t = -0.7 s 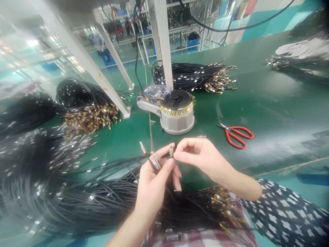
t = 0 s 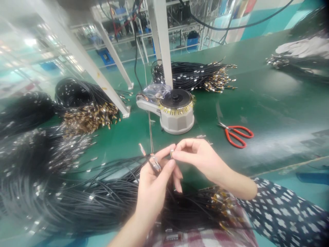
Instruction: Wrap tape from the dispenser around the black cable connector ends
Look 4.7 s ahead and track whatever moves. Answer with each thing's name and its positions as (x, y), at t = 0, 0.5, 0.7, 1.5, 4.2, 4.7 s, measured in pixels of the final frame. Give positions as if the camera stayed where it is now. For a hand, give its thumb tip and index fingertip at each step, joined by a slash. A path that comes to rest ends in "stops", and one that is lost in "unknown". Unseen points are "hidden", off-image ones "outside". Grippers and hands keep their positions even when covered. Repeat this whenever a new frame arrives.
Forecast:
bunch of black cables with metal connectors: (155, 165) (153, 162) (153, 162) (155, 160) hidden (169, 160)
strip of yellow tape: hidden hidden hidden hidden (193, 79) (198, 107)
left hand: (174, 160)/(174, 147) (173, 158)/(169, 160) (172, 159)/(168, 160) (177, 159)/(174, 164) unknown
right hand: (171, 154)/(178, 157) (175, 149)/(173, 149) (175, 149)/(174, 151) (173, 152)/(178, 157) (192, 86)/(196, 79) (200, 113)/(198, 109)

